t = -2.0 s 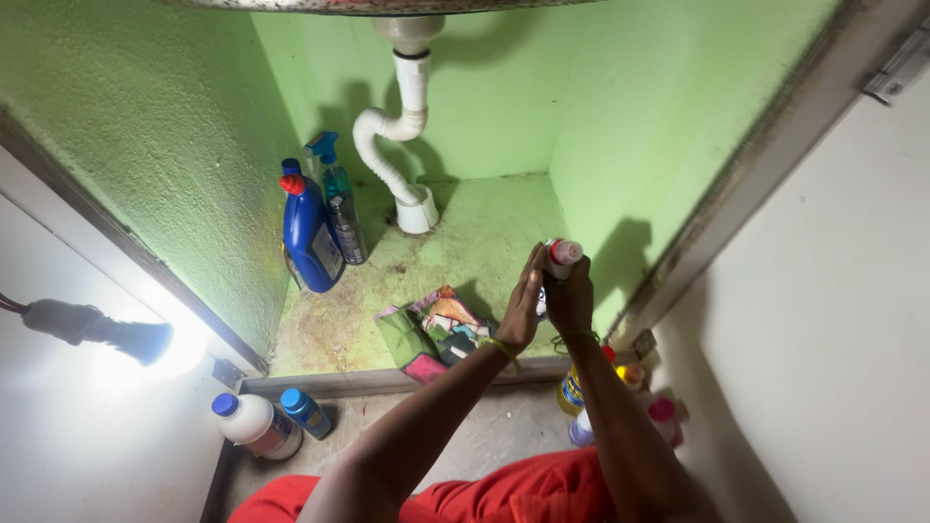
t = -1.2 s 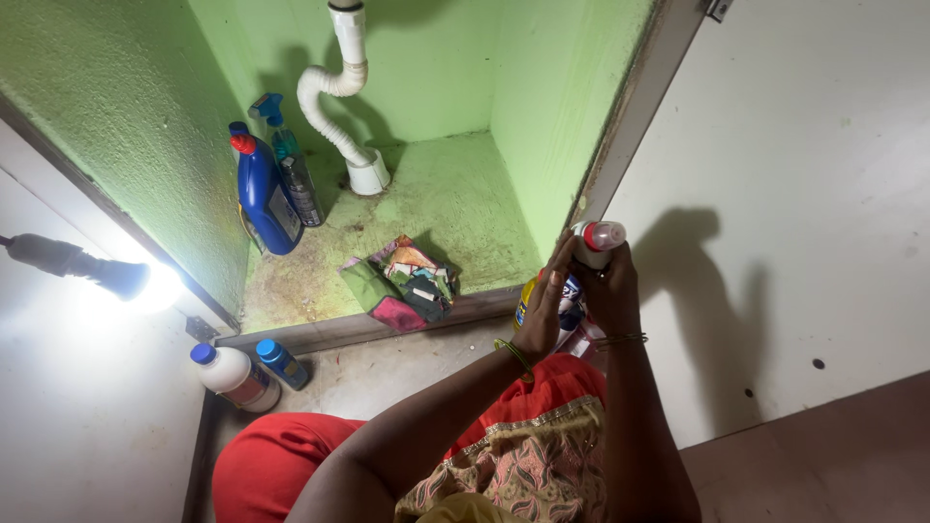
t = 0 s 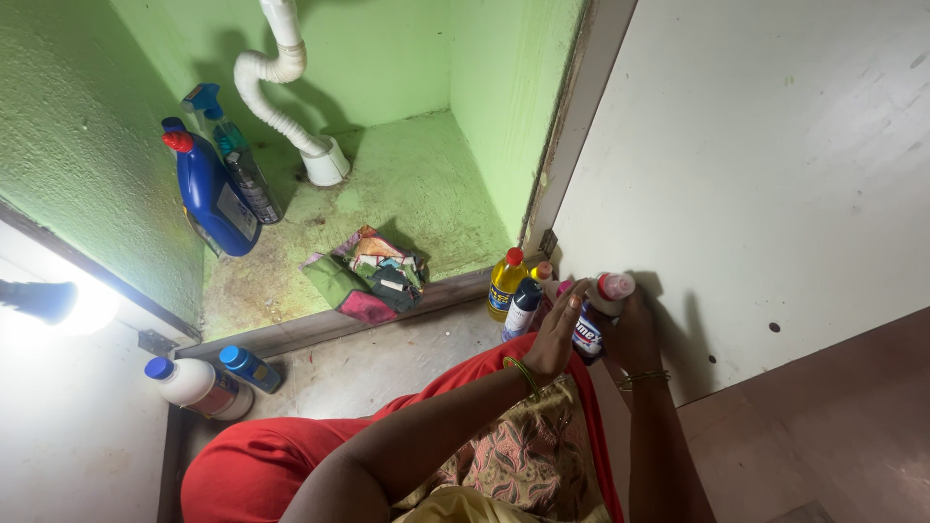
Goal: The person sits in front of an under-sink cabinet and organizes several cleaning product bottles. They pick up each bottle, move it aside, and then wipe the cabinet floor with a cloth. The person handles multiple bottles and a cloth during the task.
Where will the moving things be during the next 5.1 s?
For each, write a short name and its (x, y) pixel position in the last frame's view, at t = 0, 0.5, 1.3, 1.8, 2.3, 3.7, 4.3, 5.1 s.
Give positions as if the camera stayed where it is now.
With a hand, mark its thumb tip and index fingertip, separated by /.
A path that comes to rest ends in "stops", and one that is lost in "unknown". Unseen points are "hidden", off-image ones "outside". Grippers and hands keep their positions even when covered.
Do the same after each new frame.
white bottle with red and clear cap: (597, 312) (588, 320) (581, 331) (571, 320) stops
dark aerosol can: (253, 186) (253, 186) (253, 186) (253, 186) (253, 186) (252, 212) (261, 302) (260, 342)
left hand: (574, 297)/(586, 280) (580, 311)/(586, 304) (571, 301)/(581, 309) (421, 259)/(445, 247) (270, 220)/(293, 202) (251, 209)/(241, 190) (207, 322)/(248, 304) (222, 344)/(257, 348)
right hand: (586, 308)/(610, 282) (573, 329)/(583, 315) (576, 312)/(593, 298) (432, 285)/(431, 250) (296, 228)/(291, 203) (263, 195)/(253, 176) (270, 300)/(255, 280) (261, 345)/(252, 328)

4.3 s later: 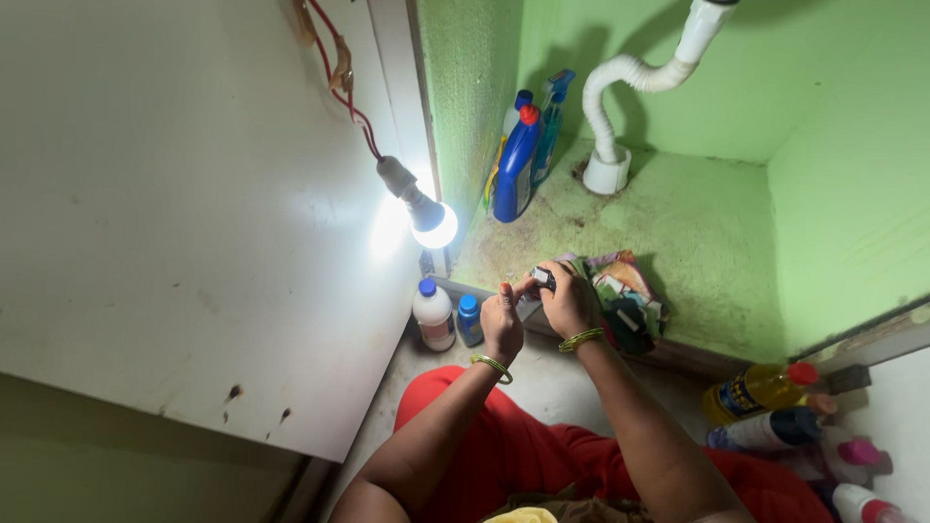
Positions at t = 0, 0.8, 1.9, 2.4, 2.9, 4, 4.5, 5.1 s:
dark aerosol can: (535, 283) (501, 308) (493, 314) stops
yellow Vim pouch: (493, 177) (493, 177) (493, 177) (493, 177) (501, 165) (533, 247) (484, 303) (444, 350)
left hand: (504, 283)/(531, 281) (485, 298)/(500, 313) (506, 289)/(494, 271) (472, 206)/(494, 192) (465, 207)/(482, 198) (510, 230)/(500, 213) (454, 284)/(456, 277) (415, 342)/(414, 340)
right hand: (546, 287)/(545, 264) (500, 311)/(501, 294) (498, 292)/(495, 266) (507, 222)/(496, 186) (487, 201)/(495, 168) (545, 260)/(544, 236) (507, 310)/(504, 291) (466, 360)/(456, 343)

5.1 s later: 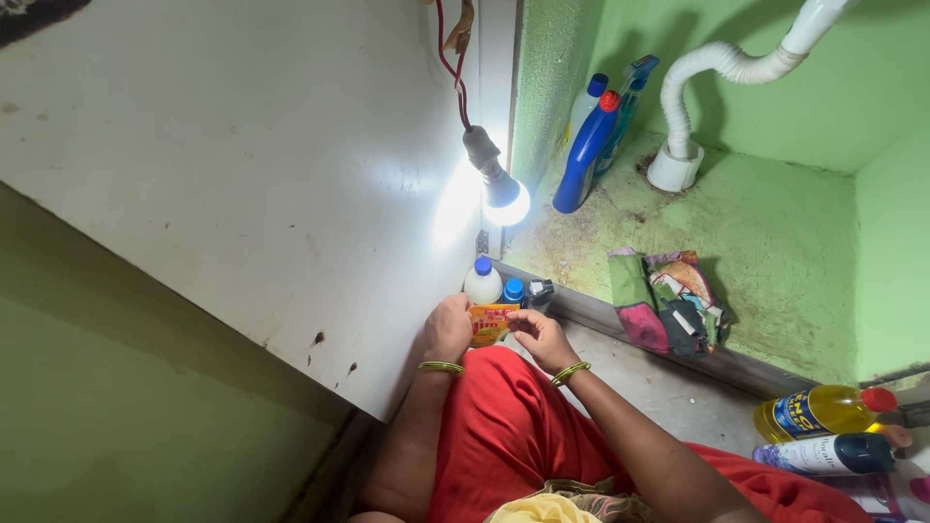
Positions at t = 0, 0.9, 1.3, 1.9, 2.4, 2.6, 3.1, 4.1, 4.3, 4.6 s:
yellow Vim pouch: (491, 324) (481, 327) (461, 322) stops
blue bottle with red cap: (584, 155) (584, 155) (584, 155) (599, 133) (605, 141) (611, 168) (612, 267) (532, 318) (523, 315) (511, 316)
left hand: (470, 311)/(468, 309) (459, 312)/(460, 320) (542, 271)/(531, 267) (571, 133)/(569, 132) (573, 141)/(590, 139) (572, 168)/(603, 164) (575, 251)/(590, 253) (538, 292)/(512, 303) (529, 291)/(504, 304) (521, 295)/(486, 304)
right hand: (517, 335)/(508, 317) (505, 343)/(497, 319) (523, 309)/(515, 294) (597, 177)/(620, 140) (600, 177)/(620, 138) (605, 208)/(625, 167) (610, 303)/(624, 265) (531, 345)/(540, 311) (525, 343)/(532, 310) (517, 341)/(518, 308)

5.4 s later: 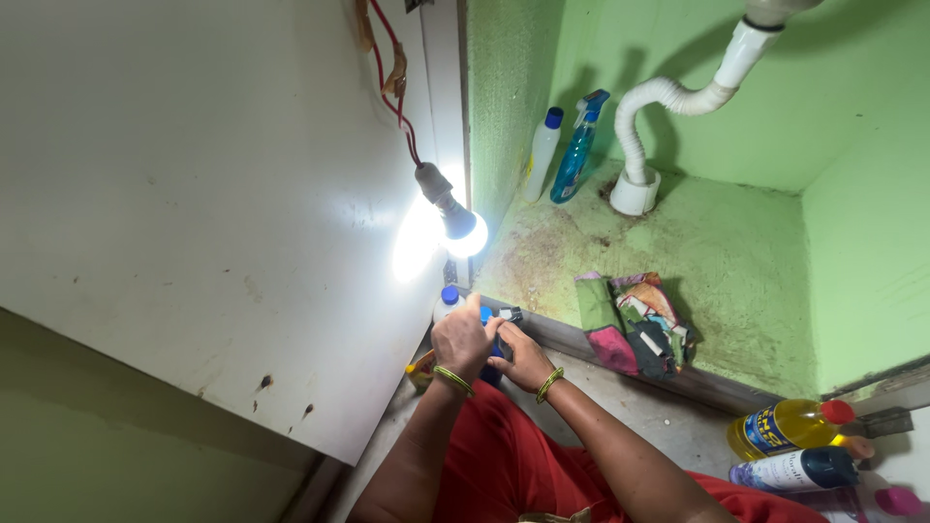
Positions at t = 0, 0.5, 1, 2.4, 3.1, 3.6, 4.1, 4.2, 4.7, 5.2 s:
blue bottle with red cap: (490, 353) (474, 342) stops
translucent white bottle with blue cap: (541, 155) (541, 155) (564, 133) (560, 318) (545, 356) (530, 383) (489, 370) (483, 369) (452, 370) (447, 370)
left hand: (502, 320)/(476, 305) (581, 210)/(560, 193) (554, 122)/(550, 111) (546, 287)/(573, 281) (555, 341)/(557, 361) (547, 348)/(538, 357) (507, 336)/(488, 372) (496, 333)/(480, 368) (461, 328)/(439, 357) (493, 319)/(467, 344)
right hand: (489, 360)/(494, 322) (546, 229)/(546, 203) (562, 141)/(575, 103) (564, 326)/(577, 269) (566, 352)/(563, 330) (544, 366)/(537, 343) (511, 364)/(497, 339) (496, 361)/(482, 339) (455, 368)/(440, 356) (474, 342)/(467, 337)

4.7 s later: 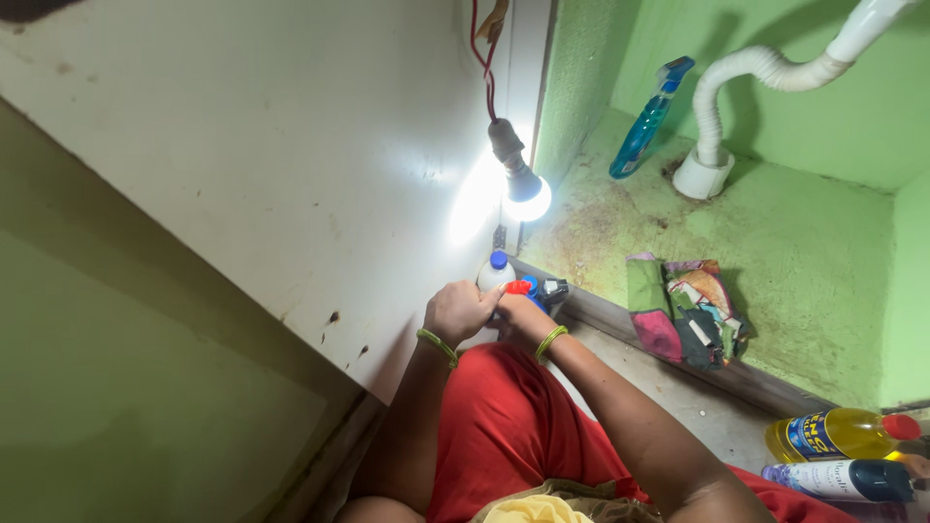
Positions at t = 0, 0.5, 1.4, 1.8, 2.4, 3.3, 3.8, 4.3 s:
blue trigger spray bottle: (644, 128) (644, 128) (644, 128) (698, 90) (686, 235) (565, 339) (435, 386) (430, 387)
left hand: (503, 287)/(478, 313) (537, 281)/(508, 303) (683, 84)/(652, 52) (688, 82)/(678, 77) (685, 223)/(676, 203) (574, 288)/(575, 267) (461, 333)/(455, 314) (429, 355)/(430, 345)
right hand: (491, 327)/(479, 312) (514, 304)/(507, 297) (667, 114)/(720, 73) (681, 101)/(706, 86) (669, 229)/(678, 211) (560, 301)/(578, 279) (453, 341)/(456, 315) (438, 361)/(435, 339)

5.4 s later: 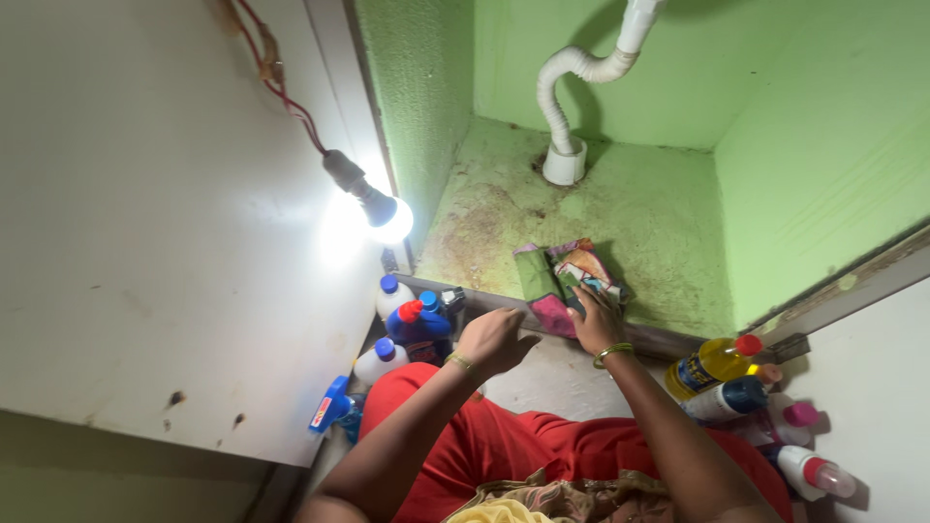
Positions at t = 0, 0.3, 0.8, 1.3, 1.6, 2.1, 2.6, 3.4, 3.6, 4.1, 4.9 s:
multicolored cloth: (568, 285) (568, 285) (576, 277) (571, 282) (564, 281) (555, 276) (529, 252) (551, 263) (521, 255) (488, 250) (518, 268)
left hand: (535, 341)/(517, 326) (579, 317)/(572, 285) (569, 313)/(568, 281) (568, 317)/(560, 285) (564, 313)/(555, 284) (559, 311)/(545, 280) (532, 272)/(515, 251) (563, 281)/(536, 254) (543, 263)/(502, 245) (516, 247)/(467, 244) (543, 280)/(500, 259)
right hand: (569, 309)/(575, 286) (576, 320)/(577, 298) (570, 314)/(572, 287) (575, 316)/(579, 290) (581, 325)/(585, 299) (575, 323)/(584, 290) (533, 278)/(526, 250) (540, 283)/(553, 251) (516, 276)/(508, 247) (481, 266)/(470, 244) (516, 295)/(509, 263)

